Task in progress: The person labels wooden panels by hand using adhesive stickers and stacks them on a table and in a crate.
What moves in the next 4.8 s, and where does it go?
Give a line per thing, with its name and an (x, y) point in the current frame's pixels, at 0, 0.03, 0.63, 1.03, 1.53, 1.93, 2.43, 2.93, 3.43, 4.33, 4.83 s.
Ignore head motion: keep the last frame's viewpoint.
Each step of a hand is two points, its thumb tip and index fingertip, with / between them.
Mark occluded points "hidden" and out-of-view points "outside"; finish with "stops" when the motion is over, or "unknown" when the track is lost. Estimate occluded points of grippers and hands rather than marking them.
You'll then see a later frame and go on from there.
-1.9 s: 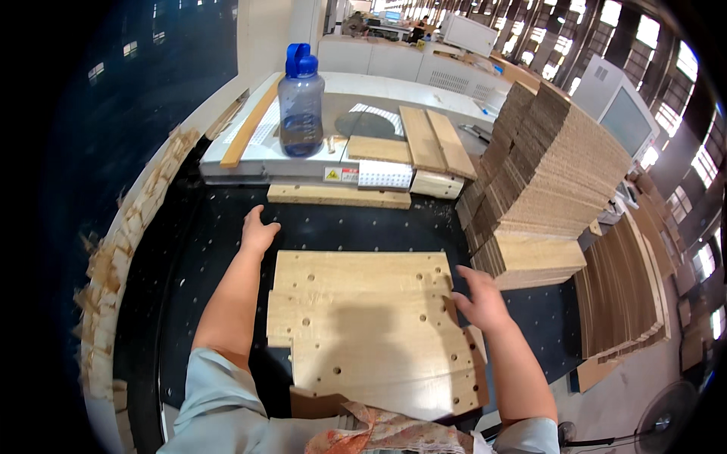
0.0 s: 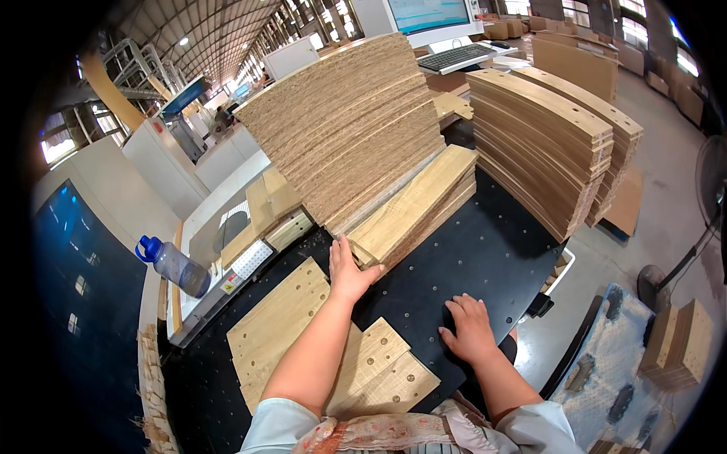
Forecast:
plain light wooden panel: (413, 200) (413, 201) (415, 202) (402, 251) (398, 260) (286, 324) (273, 367) (249, 378) (261, 372) (265, 363) (265, 363)
plain darker wooden panel: hidden hidden hidden (417, 261) (406, 288) (280, 328) (290, 336) (287, 342) (317, 345) (374, 321) (505, 294)
plain wood-grain panel: hidden hidden hidden (348, 252) (348, 252) (348, 252) (348, 252) (348, 252) (348, 252) (348, 252) (407, 207)
left hand: (379, 267)/(341, 237) (380, 266)/(343, 234) (389, 261)/(364, 229) (379, 320)/(346, 288) (373, 358)/(323, 304) (308, 356)/(302, 320) (258, 393)/(290, 358) (236, 410)/(274, 372) (232, 381)/(265, 346) (328, 345)/(316, 314) (385, 266)/(355, 236)
right hand: (443, 331)/(450, 303) (443, 331)/(450, 303) (446, 325)/(452, 304) (420, 260)/(417, 254) (397, 311)/(411, 271) (327, 388)/(307, 355) (345, 400)/(331, 367) (356, 400)/(312, 376) (376, 385)/(331, 366) (439, 368)/(383, 351) (534, 349)/(490, 319)

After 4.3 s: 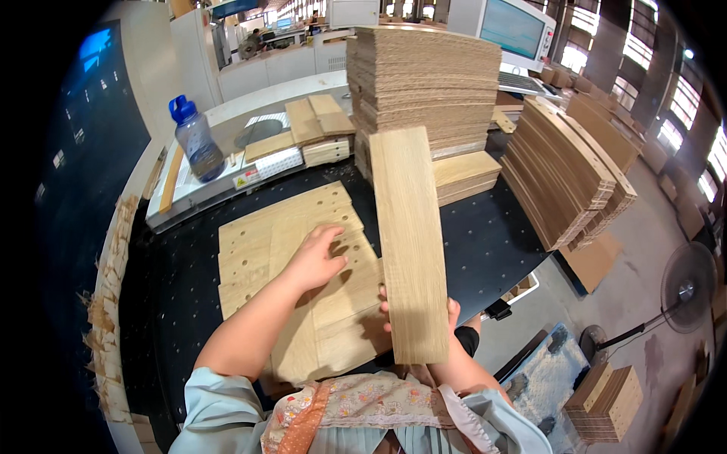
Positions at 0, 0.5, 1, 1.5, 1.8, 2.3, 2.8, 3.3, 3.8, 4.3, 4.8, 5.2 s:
plain darker wooden panel: (410, 244) (504, 267) (503, 268) (506, 269) (500, 259) (470, 233) (390, 211) (336, 198) (205, 212) (172, 271) (182, 258) (185, 238)
plain wood-grain panel: (460, 168) (462, 168) (463, 171) (465, 166) (438, 163) (394, 195) (323, 224) (303, 211) (137, 231) (158, 275) (168, 261) hidden
left hand: (346, 259)/(343, 228) (408, 213)/(391, 179) (430, 209)/(414, 186) (387, 214)/(379, 178) (335, 233)/(387, 232) (308, 266)/(373, 260) (300, 262)/(347, 250) (332, 300)/(331, 247) (225, 279)/(227, 224) (177, 299)/(165, 266) (181, 279)/(184, 246) (185, 248)/(186, 242)
right hand: (456, 300)/(403, 277) (518, 318)/(486, 285) (520, 317)/(486, 287) (520, 323)/(488, 289) (516, 317)/(478, 281) (493, 317)/(437, 273) (404, 268)/(378, 237) (324, 286)/(346, 226) (264, 325)/(260, 255) (412, 273)/(414, 249) (480, 297)/(487, 280) (473, 295)/(476, 281)

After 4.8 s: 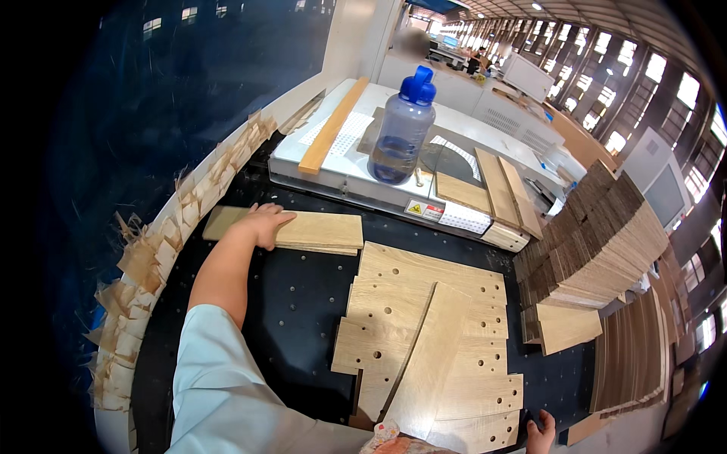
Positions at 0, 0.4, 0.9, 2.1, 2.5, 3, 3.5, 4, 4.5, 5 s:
plain darker wooden panel: (284, 227) (301, 208) (305, 203) stops
plain wood-grain panel: (287, 243) hidden hidden (311, 203) (309, 205) (308, 205) (309, 204) (316, 205) (310, 204) (309, 205)
left hand: (269, 249)/(293, 216) (295, 221)/(298, 214) (323, 228)/(304, 204) (337, 199)/(322, 202) (331, 199)/(316, 202) (334, 204)/(312, 205) (332, 205)/(305, 204) (337, 208)/(315, 204) (336, 209)/(315, 206) (333, 198)/(314, 203)
right hand: (530, 423)/(542, 412) (525, 419)/(535, 409) (527, 418)/(532, 412) (523, 422)/(528, 415) stops

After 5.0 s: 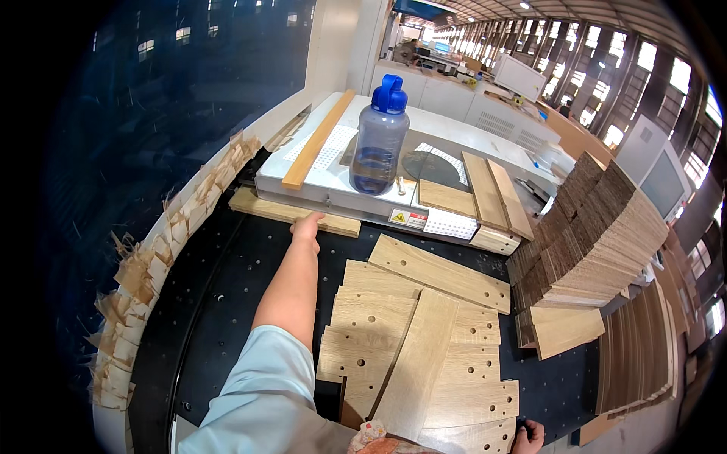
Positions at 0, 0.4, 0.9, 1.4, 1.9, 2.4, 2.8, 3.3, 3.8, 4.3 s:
plain light wooden panel: (417, 363) (417, 363) (417, 363) (417, 363) (417, 363) (417, 363) (417, 363) (411, 380) (425, 386) (540, 406)
plain darker wooden panel: (294, 213) (292, 212) (296, 213) (294, 212) (269, 214) stops
left hand: (322, 212)/(305, 218) (309, 198)/(307, 203) (301, 198)/(302, 197) (304, 212)/(299, 214) (336, 295)/(329, 267) (332, 298)/(332, 275) (329, 289)/(329, 269) (414, 366)/(409, 318) (435, 379)/(438, 326) (533, 394)/(545, 336)
right hand: (523, 428)/(526, 422) (523, 429)/(526, 424) (519, 433)/(522, 429) (516, 429)/(520, 426) (515, 424)/(519, 421) (512, 402)/(518, 391) (431, 390)/(436, 362) outside/(484, 450) outside outside/(483, 429)

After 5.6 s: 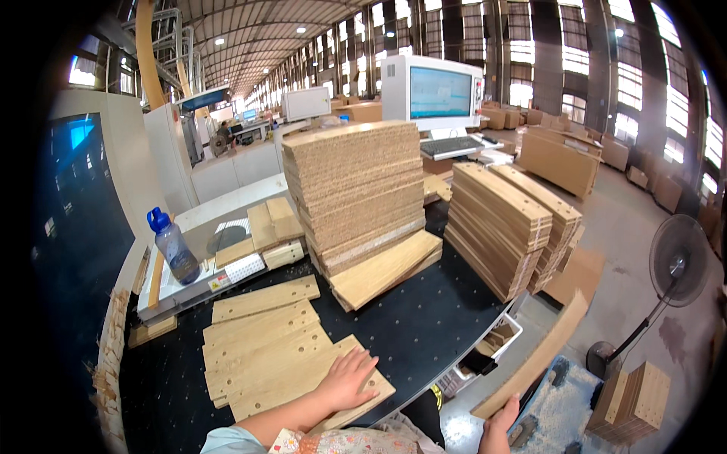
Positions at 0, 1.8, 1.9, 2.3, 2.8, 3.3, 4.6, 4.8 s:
wooden panel with large drilled holes: (266, 299) (266, 299) (266, 299) (266, 299) (268, 299) (255, 326) (256, 349) (270, 352)
wooden panel with large drilled holes: (259, 323) (259, 323) (259, 323) (259, 323) (259, 323) (269, 344) (268, 363) (282, 367)
wooden panel with large drilled holes: (264, 350) (264, 350) (264, 350) (264, 350) (264, 350) (264, 350) (268, 370) (280, 374)
left hand: (377, 392)/(376, 363) (232, 418)/(213, 399) (232, 419)/(214, 400) (215, 376)/(196, 361) (233, 319)/(218, 312) (213, 359)/(205, 350) (212, 386)/(204, 377) (215, 393)/(208, 379)
right hand: (515, 397)/(507, 391) (378, 354)/(381, 336) (374, 355)/(377, 336) (325, 338)/(328, 313) (320, 297)/(332, 280) (317, 316)/(325, 299) (322, 326)/(329, 310) (344, 327)/(351, 309)

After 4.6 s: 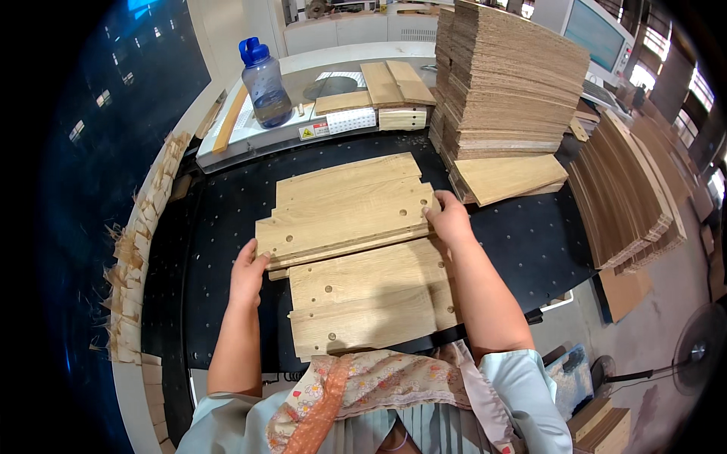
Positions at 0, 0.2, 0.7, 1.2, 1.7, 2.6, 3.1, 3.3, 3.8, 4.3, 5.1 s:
wooden panel with large drilled holes: (345, 218) (366, 226) (385, 250) (390, 272) (391, 296) (207, 335) (204, 320) stops
wooden panel with large drilled holes: (348, 236) (367, 247) (385, 271) (391, 300) (391, 321) (221, 341) (219, 325) (219, 325) (219, 325) (219, 325) hidden
wooden panel with large drilled holes: (350, 246) (368, 256) (386, 281) (391, 309) (391, 329) (231, 345) (227, 328) (227, 328) (227, 328) (227, 328) hidden
wooden panel with large drilled holes: (369, 276) (369, 276) (385, 288) (390, 315) (391, 334) (239, 347) (235, 330) (235, 330) (235, 330) (235, 330) hidden
wooden panel with large drilled holes: (375, 318) (375, 318) (375, 318) (375, 318) (391, 339) (244, 350) (238, 332) (238, 332) (238, 332) hidden hidden
bunch of wooden panels with small holes: (346, 182) (346, 182) (346, 182) (346, 182) (346, 182) (346, 182) (346, 182) (346, 182) (370, 276) (356, 250) (348, 199)
left hand: (269, 253)/(260, 239) (272, 264)/(266, 243) (296, 283)/(298, 269) (282, 312)/(287, 287) (293, 341)/(295, 315) (201, 408)/(198, 404) (241, 388)/(215, 370) (307, 370)/(293, 339) (303, 316)/(287, 289) (287, 287)/(273, 265) (274, 232)/(260, 214)
right hand: (426, 210)/(437, 194) (453, 220)/(463, 203) (456, 240)/(468, 234) (474, 258)/(487, 243) (472, 284)/(485, 270) (233, 282)/(240, 259) (443, 222)/(449, 204) (486, 285)/(500, 262) (462, 261)/(471, 241) (449, 243)/(460, 221) (409, 195)/(423, 183)

